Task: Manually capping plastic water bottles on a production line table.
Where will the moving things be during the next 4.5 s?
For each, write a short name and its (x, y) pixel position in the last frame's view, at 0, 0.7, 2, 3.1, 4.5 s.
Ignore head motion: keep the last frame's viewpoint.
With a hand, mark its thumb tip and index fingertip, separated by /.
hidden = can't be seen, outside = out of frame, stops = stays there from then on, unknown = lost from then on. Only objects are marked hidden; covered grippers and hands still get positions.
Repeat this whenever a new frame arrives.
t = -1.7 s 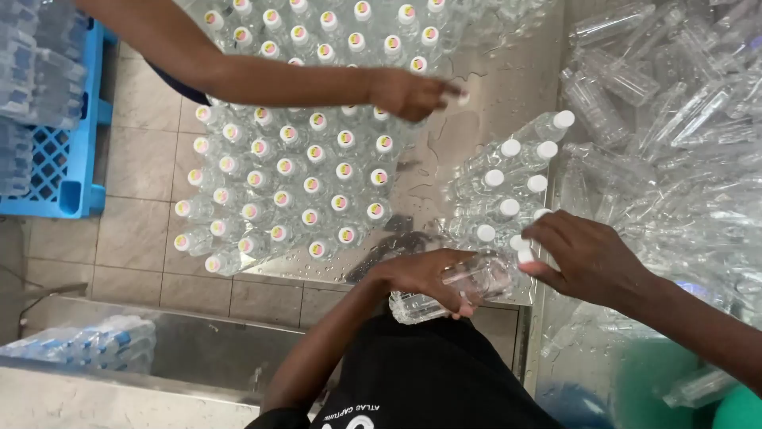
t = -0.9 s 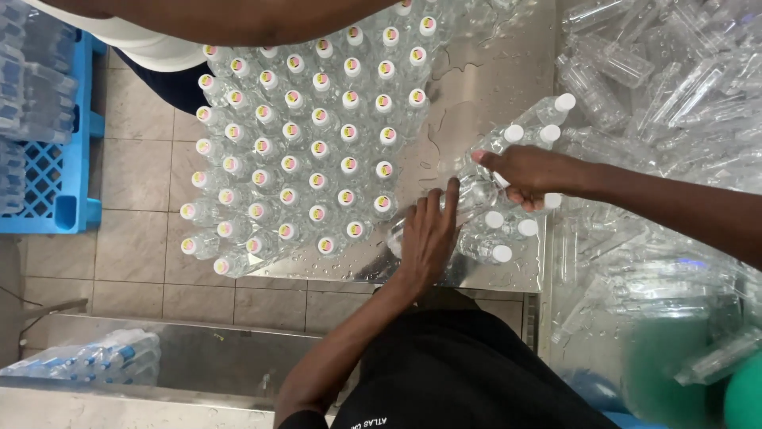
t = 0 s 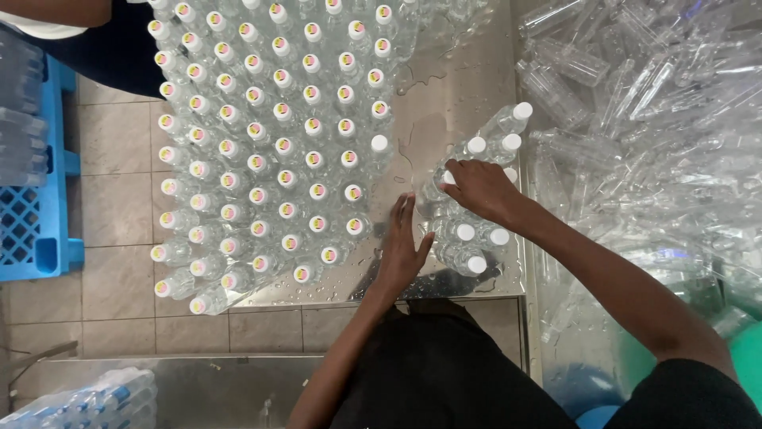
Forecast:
clear water bottle with white cap: (436, 193) (417, 223) (415, 298) (374, 190) (374, 190)
clear water bottle with white cap: (458, 158) (458, 158) (458, 158) (458, 158) (422, 216)
left hand: (433, 232)/(410, 191) (436, 219)/(430, 217) (402, 310)/(436, 291) (428, 278)/(401, 233) (441, 222)/(431, 212)
right hand: (446, 187)/(452, 172) (486, 167)/(480, 154) (455, 233)/(475, 246) (413, 163)/(418, 150) (472, 171)/(465, 151)

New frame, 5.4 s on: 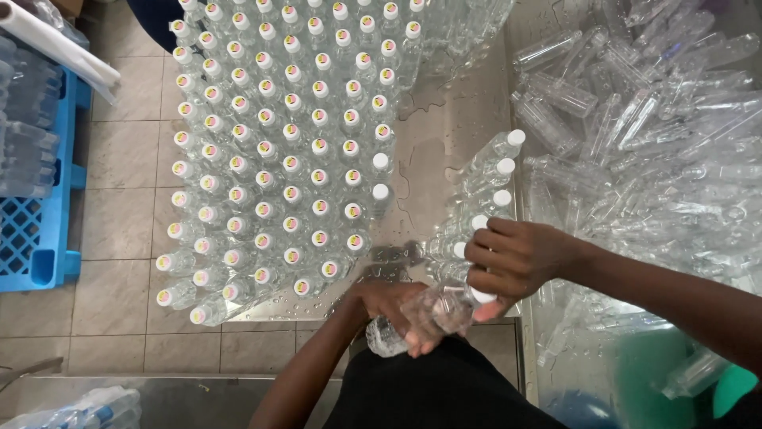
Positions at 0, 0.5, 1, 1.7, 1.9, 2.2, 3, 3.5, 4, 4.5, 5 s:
clear water bottle with white cap: (431, 317) (413, 321) (416, 234) (411, 84) stops
clear water bottle with white cap: (481, 187) (481, 187) (481, 187) (481, 187) (481, 187) (482, 179) (463, 267) (474, 270) (475, 271) (457, 310) (417, 239)
left hand: (411, 340)/(446, 332) (408, 341)/(456, 331) (413, 231)/(427, 207) (413, 286)/(387, 231) (412, 298)/(388, 247) (432, 285)/(423, 238) (443, 295)/(452, 253) (455, 303)/(461, 251) (461, 305)/(464, 254) (437, 338)/(476, 317) (412, 247)/(431, 207)
right hand: (483, 320)/(481, 270) (458, 262)/(471, 266) (475, 221)/(491, 224) (417, 58)/(425, 54) (463, 103)/(489, 113) (490, 162)/(506, 158) (496, 256)/(516, 263) (504, 264)/(516, 261) (509, 270)/(518, 253) (509, 332)/(512, 279) (467, 225)/(480, 224)

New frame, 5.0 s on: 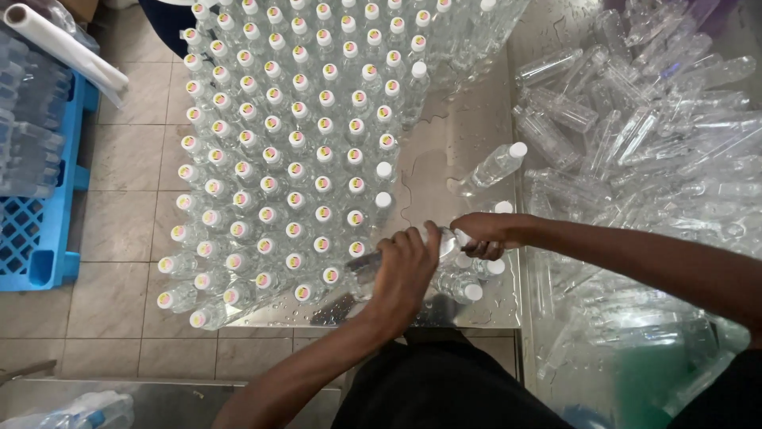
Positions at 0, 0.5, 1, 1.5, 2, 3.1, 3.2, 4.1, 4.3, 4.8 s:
clear water bottle with white cap: (407, 256) (455, 126) (465, 69) (492, 25) stops
clear water bottle with white cap: (492, 170) (492, 170) (492, 170) (486, 164) (445, 230) (462, 244) (458, 252) (443, 299) (445, 297) (436, 346)
left hand: (404, 264)/(423, 224) (454, 254)/(418, 189) (440, 265)/(417, 216) (455, 249)/(445, 205) (464, 249)/(459, 227) (470, 279)/(463, 243) (466, 288)/(464, 250) (453, 333)/(453, 285) (456, 324)/(449, 274) (418, 367)/(462, 367)
right hand: (461, 242)/(473, 241) (450, 101)/(467, 108) (466, 65)/(482, 57) (495, 160)/(505, 146) (530, 141)/(507, 146) (500, 206)/(483, 193) (500, 224)/(480, 212) (496, 260)/(509, 269) (487, 248)/(510, 261) (499, 333)/(500, 304)

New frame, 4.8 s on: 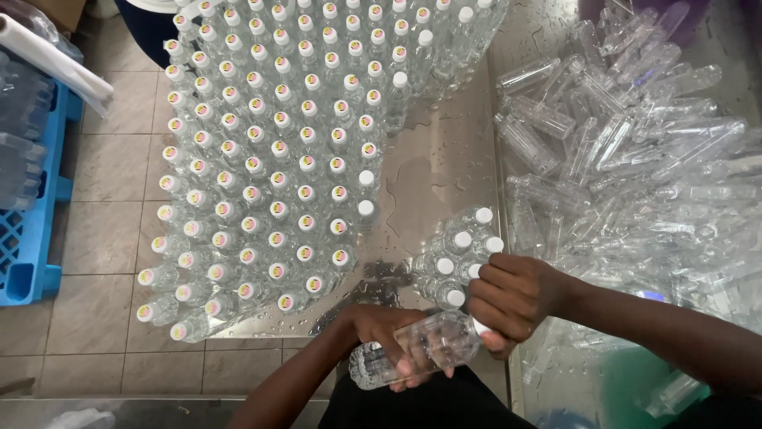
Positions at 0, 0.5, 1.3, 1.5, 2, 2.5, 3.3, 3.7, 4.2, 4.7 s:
clear water bottle with white cap: (419, 348) (425, 275) (446, 61) stops
clear water bottle with white cap: (462, 225) (462, 225) (462, 225) (462, 225) (463, 209) (440, 208) (441, 240) (455, 256) (453, 276) (440, 340)
left hand: (403, 371)/(447, 371) (424, 263)/(432, 245) (405, 293)/(374, 245) (411, 298)/(390, 254) (435, 261)/(427, 218) (457, 227)/(449, 207) (451, 268)/(445, 239) (451, 298)/(446, 256) (439, 314)/(435, 273) (411, 366)/(459, 368)
right hand: (481, 336)/(483, 308) (493, 260)/(499, 261) (445, 40)/(458, 31) (459, 146)/(469, 150) (468, 200)/(472, 193) (500, 165)/(503, 136) (481, 208)/(471, 180) (488, 217)/(521, 258) (489, 248)/(518, 283) (508, 341)/(513, 303)

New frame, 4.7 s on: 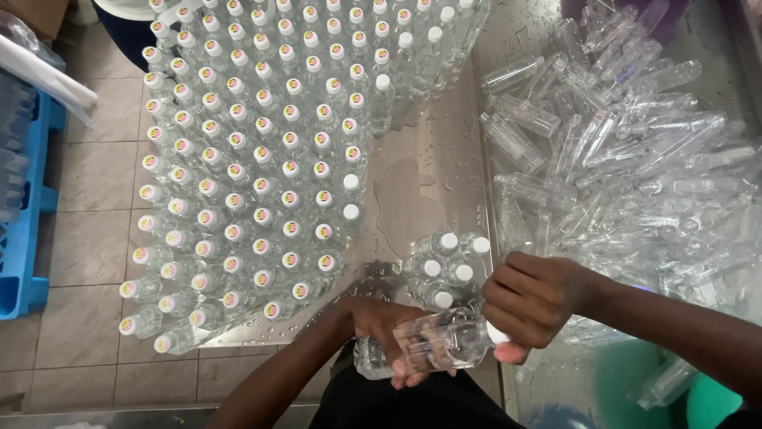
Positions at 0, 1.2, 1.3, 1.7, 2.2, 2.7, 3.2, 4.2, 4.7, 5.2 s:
clear water bottle with white cap: (426, 344) (406, 106) (400, 96) stops
clear water bottle with white cap: (430, 249) (430, 249) (430, 249) (432, 247) (429, 254) (432, 274) (433, 291) (425, 255) (415, 183) (378, 136)
left hand: (400, 371)/(449, 370) (415, 265)/(385, 216) (410, 272)/(384, 229) (410, 271)/(401, 234) (426, 302)/(433, 235) (418, 310)/(423, 257) (423, 331)/(427, 283) (431, 279)/(422, 236) (429, 248)/(396, 187) (417, 291)/(419, 244)
right hand: (494, 342)/(499, 302) (408, 89)/(419, 69) (410, 97)/(422, 75) (445, 247)/(444, 230) (463, 259)/(444, 216) (471, 259)/(496, 278) (477, 280)/(495, 297) (473, 204)/(498, 233) (409, 151)/(416, 142) (421, 214)/(428, 213)

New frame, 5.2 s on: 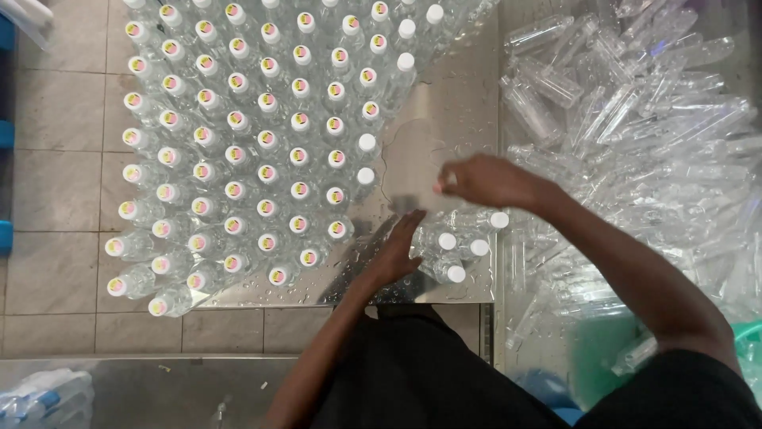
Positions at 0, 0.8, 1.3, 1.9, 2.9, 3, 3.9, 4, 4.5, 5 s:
clear water bottle with white cap: (429, 242) (412, 215) (412, 214) (416, 262) (434, 266) (424, 289) (436, 225) (445, 213) (433, 90) (422, 69)
clear water bottle with white cap: (436, 267) (436, 267) (436, 267) (436, 267) (436, 267) (436, 267) (436, 267) (436, 267) (436, 267) (420, 252)
left hand: (419, 260)/(426, 212) (425, 207)/(421, 204) (427, 207)/(424, 207) (429, 282)/(444, 237) (455, 305)/(443, 247) (436, 312)/(450, 275) (450, 235)/(450, 195) (457, 219)/(462, 178) (419, 257)/(411, 207) (438, 271)/(428, 234)
right hand: (438, 182)/(442, 181) (496, 236)/(492, 228) (487, 227)/(486, 218) (471, 251)/(480, 225) (483, 239)/(497, 254) (482, 282)/(481, 242) (502, 202)/(513, 200) (504, 183)/(516, 190) (428, 70)/(440, 63) (517, 152)/(513, 140)

